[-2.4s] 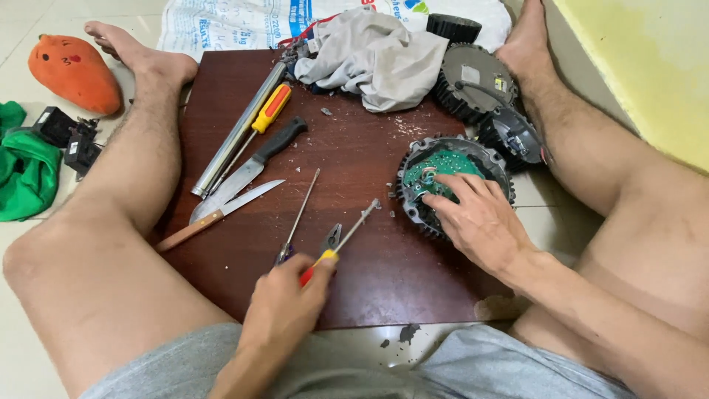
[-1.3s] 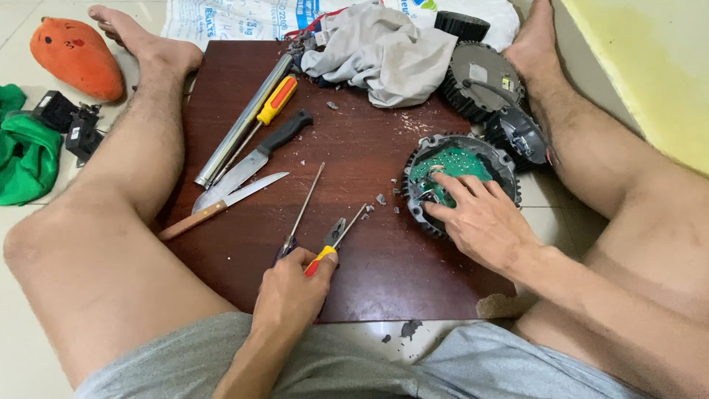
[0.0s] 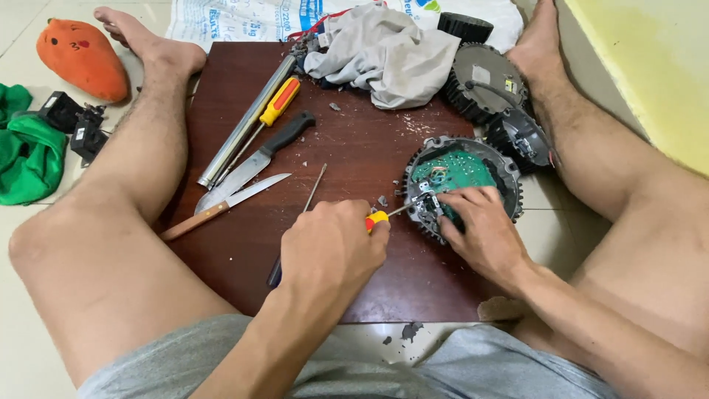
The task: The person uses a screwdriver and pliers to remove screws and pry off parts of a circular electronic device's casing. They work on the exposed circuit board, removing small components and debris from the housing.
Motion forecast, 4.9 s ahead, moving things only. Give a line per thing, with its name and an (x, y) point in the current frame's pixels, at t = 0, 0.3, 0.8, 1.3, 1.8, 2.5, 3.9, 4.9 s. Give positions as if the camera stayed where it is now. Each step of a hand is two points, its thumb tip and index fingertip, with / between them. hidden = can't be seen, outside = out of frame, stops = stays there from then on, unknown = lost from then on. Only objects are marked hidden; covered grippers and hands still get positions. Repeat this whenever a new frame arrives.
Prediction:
yellow and red screwdriver: (380, 217) (382, 224) (436, 252) (425, 253) (429, 260) (353, 258) (370, 224) (342, 241)
left hand: (384, 222)/(362, 228) (387, 227)/(367, 229) (422, 246)/(443, 270) (421, 249)/(433, 278) (423, 259)/(438, 290) (350, 257)/(359, 283) (376, 229)/(357, 232) (411, 224)/(395, 201)
right hand: (442, 222)/(440, 197) (440, 224)/(438, 197) (437, 222)/(435, 197) (437, 220)/(436, 196) (437, 220)/(435, 195) (436, 194)/(432, 194) (433, 209)/(423, 195) (433, 211)/(427, 199)

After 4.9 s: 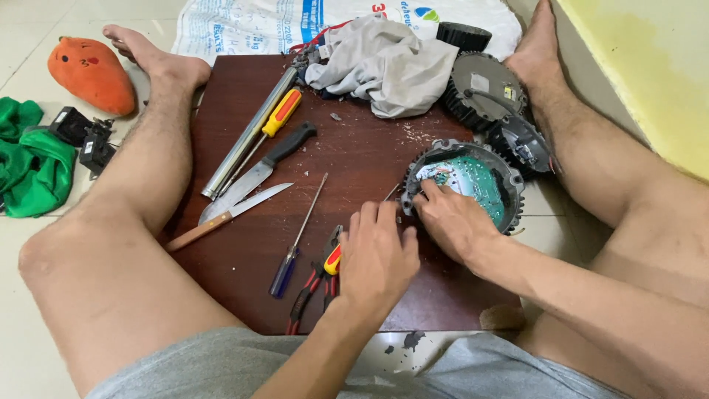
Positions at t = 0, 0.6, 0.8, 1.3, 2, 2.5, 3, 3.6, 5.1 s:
yellow and red screwdriver: (342, 250) (360, 233) stops
round finned housing with green circuit board: (462, 191) (464, 193) (464, 196) (466, 193) (461, 194) (461, 195) (462, 194) (459, 196) (428, 143)
left hand: (411, 233)/(394, 210) (412, 230)/(408, 202) (417, 215)/(412, 196) (418, 212)/(411, 203) (422, 212)/(419, 201) (421, 213)/(416, 197) (422, 213)/(420, 199) (424, 213)/(415, 198) (359, 190)/(365, 181)
right hand: (433, 219)/(427, 207) (438, 208)/(438, 192) (484, 204)/(492, 189) (469, 217)/(470, 206) (465, 221)/(467, 206) (465, 219)/(469, 207) (467, 216)/(472, 204) (490, 195)/(520, 172) (454, 136)/(437, 136)

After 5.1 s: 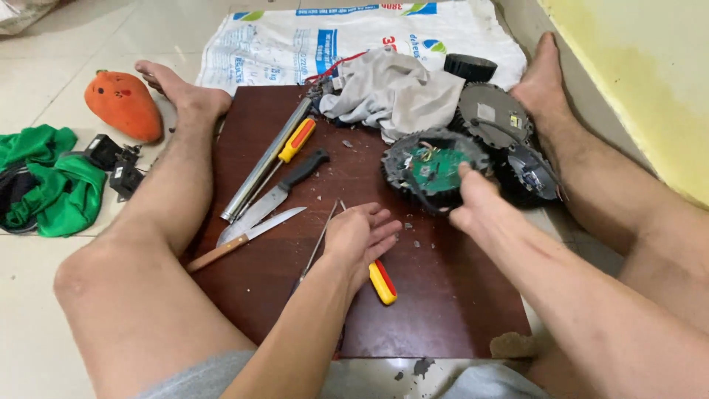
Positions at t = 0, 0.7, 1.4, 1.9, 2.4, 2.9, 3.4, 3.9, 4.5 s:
yellow and red screwdriver: (373, 267) (373, 267) (373, 267) (373, 267) (373, 267) (373, 267) (373, 242) (334, 199) (343, 187)
round finned housing with green circuit board: (436, 170) (434, 173) (434, 173) (434, 173) (434, 173) (434, 173) (431, 173) (431, 170) (423, 175)
blue-handled screwdriver: (314, 255) (314, 255) (314, 255) (314, 255) (314, 255) (318, 248) (321, 241) (296, 213) (298, 208)
red and black pliers: (337, 295) (337, 295) (337, 295) (337, 295) (337, 295) (337, 295) (325, 293) (315, 292) (315, 298)
left hand: (369, 215)/(376, 206) (446, 226)/(442, 222) (373, 243)/(368, 238) (320, 230)/(318, 230) (330, 182)/(331, 180) (354, 240)/(328, 218) (364, 270)/(349, 253) (333, 268)/(298, 231) (315, 259)/(290, 240)
right hand: (462, 163)/(446, 163) (458, 209)/(441, 224) (537, 158)/(528, 161) (515, 140)/(516, 142) (415, 85)/(411, 95) (448, 105)/(446, 110) (452, 178)/(476, 177) (448, 196)/(453, 201) (449, 195)/(482, 171)

